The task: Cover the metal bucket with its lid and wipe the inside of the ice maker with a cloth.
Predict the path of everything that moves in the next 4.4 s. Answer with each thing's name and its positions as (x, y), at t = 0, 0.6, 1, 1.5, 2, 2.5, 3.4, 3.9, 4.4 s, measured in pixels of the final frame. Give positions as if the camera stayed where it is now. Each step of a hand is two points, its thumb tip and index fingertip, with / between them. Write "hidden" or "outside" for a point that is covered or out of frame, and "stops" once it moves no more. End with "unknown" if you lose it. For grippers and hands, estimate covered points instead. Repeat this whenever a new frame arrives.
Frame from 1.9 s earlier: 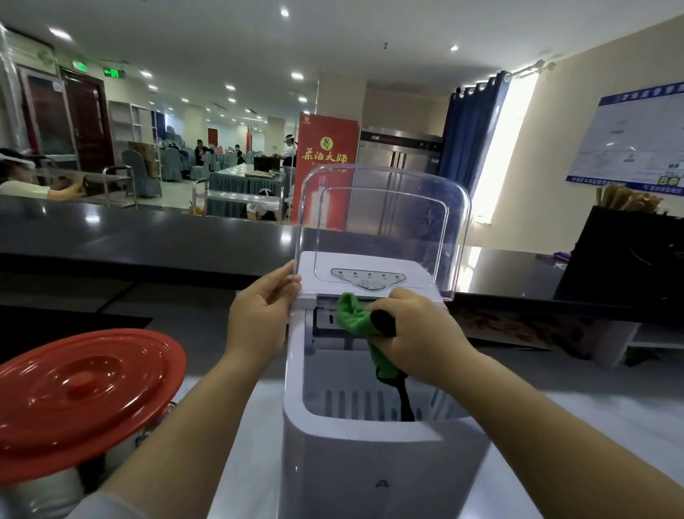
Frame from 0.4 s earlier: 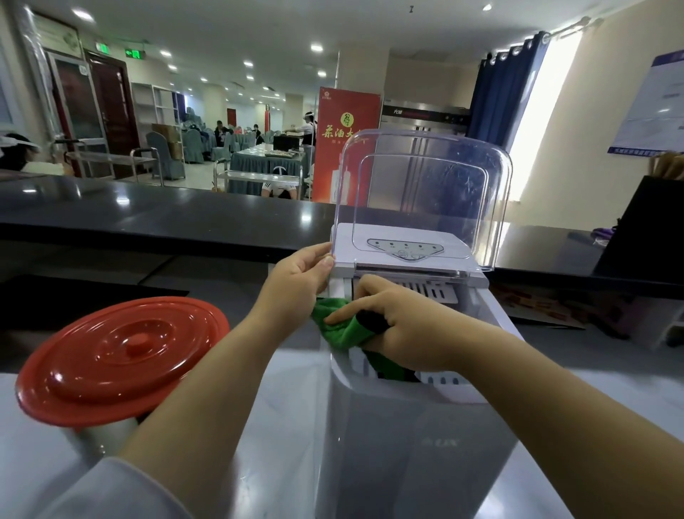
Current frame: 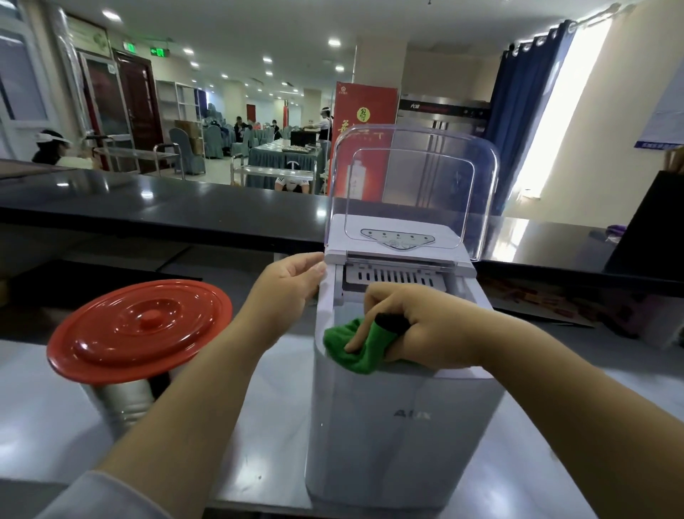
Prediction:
green cleaning cloth: (361, 345) (395, 354) (439, 359) (474, 360) (471, 361) (496, 326) (476, 305) (466, 282) (481, 308)
left hand: (323, 267)/(337, 257) (342, 310)/(328, 287) (350, 340)/(346, 324) (380, 350)/(379, 355) (387, 347)/(380, 357) (358, 312)/(346, 286) (349, 284)/(338, 268) (346, 280)/(338, 269) (337, 276)/(333, 272)
right hand: (363, 358)/(350, 347) (393, 383)/(375, 339) (436, 366)/(431, 357) (474, 357)/(464, 349) (463, 349)/(455, 345) (491, 325)/(490, 311) (466, 304)/(466, 306) (465, 277)/(463, 272) (475, 303)/(473, 305)

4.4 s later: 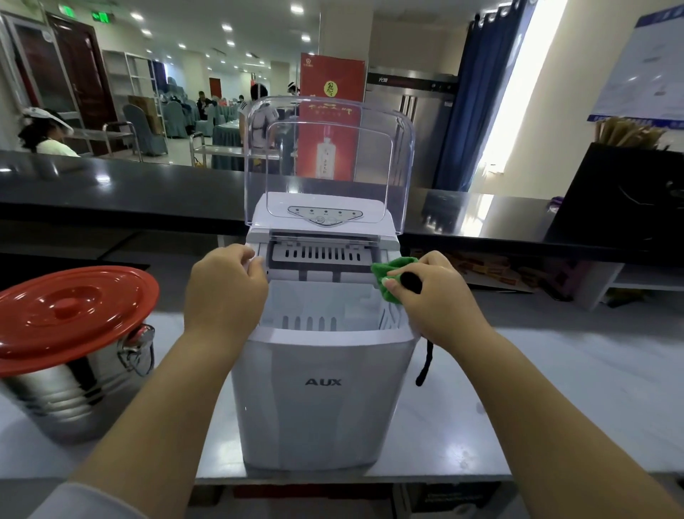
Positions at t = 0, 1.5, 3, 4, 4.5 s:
green cleaning cloth: (394, 278) (425, 395) (418, 474) (487, 436) (469, 411)
left hand: (251, 254)/(251, 250) (421, 359)/(438, 376) (391, 425)/(386, 419) (501, 439)/(499, 393) (474, 399)/(469, 361)
right hand: (387, 274)/(389, 276) (480, 341)/(463, 349) (450, 497)/(486, 488) (543, 453)/(527, 395) (512, 413)/(503, 370)

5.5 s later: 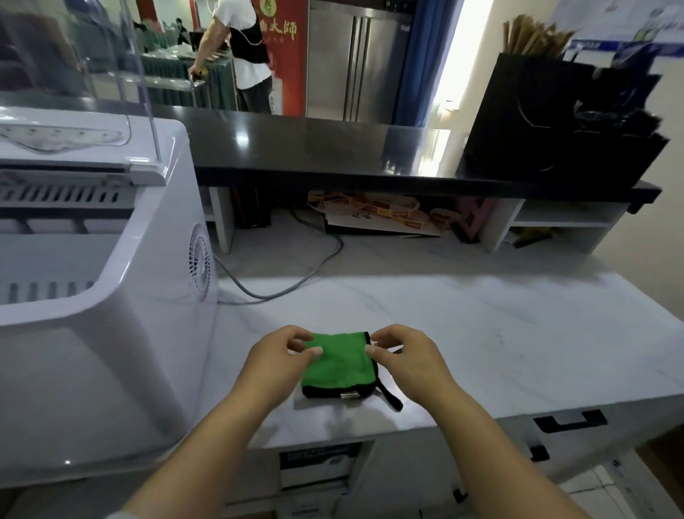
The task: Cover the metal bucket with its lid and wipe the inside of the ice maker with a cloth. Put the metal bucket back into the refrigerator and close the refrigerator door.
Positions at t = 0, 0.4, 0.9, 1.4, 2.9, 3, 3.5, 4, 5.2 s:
clear ice maker lid: (64, 75) (64, 75) (64, 75) (64, 75) outside outside outside (14, 239) outside
left hand: (319, 343)/(315, 336) (326, 321)/(321, 311) (206, 249)/(200, 235) outside outside outside outside outside outside
right hand: (368, 343)/(370, 337) (366, 324)/(366, 319) (264, 244)/(266, 243) (80, 134)/(106, 124) outside/(12, 57) outside/(4, 94) (40, 259)/(84, 205) (63, 297)/(115, 234) outside

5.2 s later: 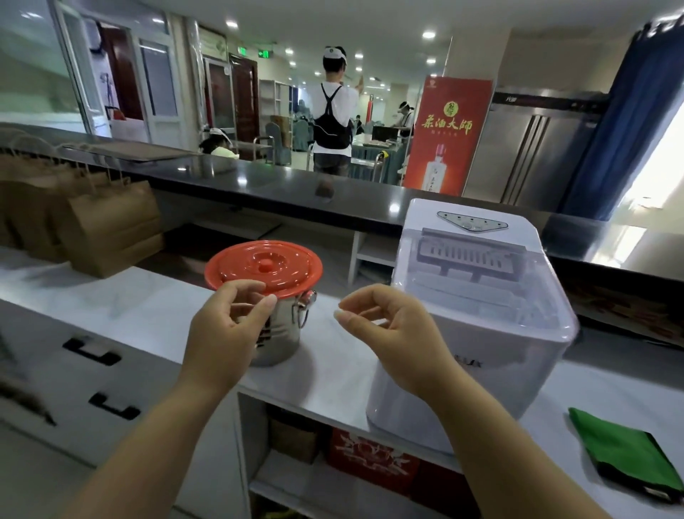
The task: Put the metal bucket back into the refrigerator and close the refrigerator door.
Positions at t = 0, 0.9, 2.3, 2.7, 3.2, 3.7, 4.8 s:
metal bucket with red lid: (267, 297) (253, 291) (255, 305) (268, 353) outside outside outside
left hand: (271, 295)/(268, 285) (226, 250)/(229, 242) (214, 265)/(227, 254) (226, 299)/(239, 284) (322, 422)/(345, 382) outside/(606, 504) outside
right hand: (336, 312)/(339, 311) (281, 266)/(304, 266) (293, 297)/(314, 284) (313, 348)/(339, 328) outside/(523, 517) outside unknown

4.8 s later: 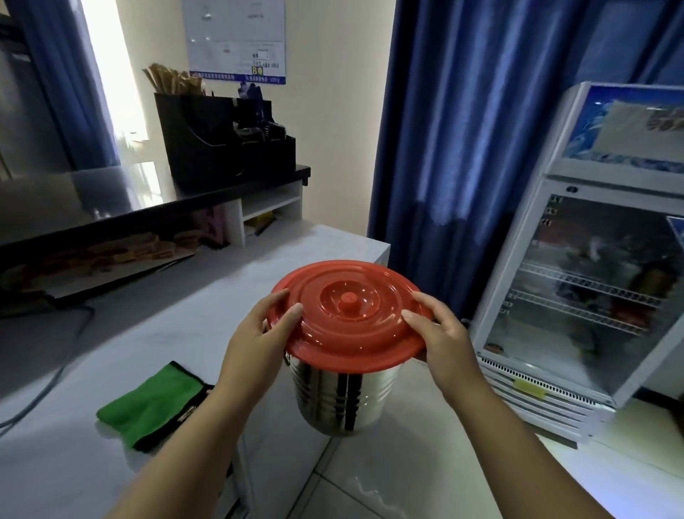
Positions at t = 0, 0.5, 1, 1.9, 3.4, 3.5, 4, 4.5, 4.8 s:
metal bucket with red lid: (346, 341) (397, 279) (413, 256) (359, 212) (357, 208) (357, 208) (357, 208) (357, 208) hidden
left hand: (301, 305)/(294, 286) (367, 251)/(358, 241) (385, 233)/(375, 225) (340, 196)/(334, 189) (344, 174)/(343, 176) (356, 172)/(355, 174) (424, 185)/(426, 185) (493, 204)/(493, 205) (520, 208)/(521, 210)
right hand: (403, 312)/(404, 293) (434, 259)/(433, 248) (444, 237)/(444, 228) (381, 201)/(381, 195) (387, 191)/(386, 190) (393, 192)/(391, 191) (448, 204)/(447, 203) (521, 215)/(519, 216) (552, 218)/(550, 219)

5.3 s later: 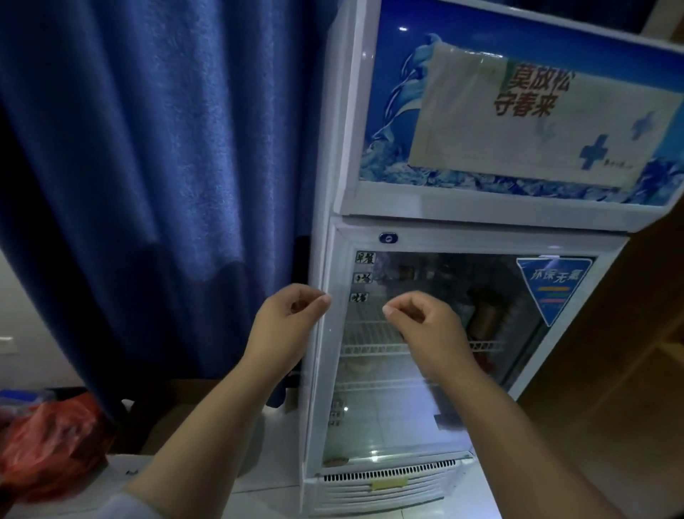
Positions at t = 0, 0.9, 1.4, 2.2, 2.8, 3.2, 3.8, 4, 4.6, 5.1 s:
glass refrigerator door: (444, 348) (431, 333) (440, 360) (545, 475) outside outside outside outside outside outside
left hand: (328, 295)/(330, 297) (341, 222)/(337, 217) (359, 255)/(347, 254) (651, 484)/(608, 437) outside outside outside outside outside outside
right hand: (388, 308)/(385, 313) (359, 252)/(367, 221) (385, 260)/(384, 251) (665, 456)/(629, 420) outside outside outside outside outside outside

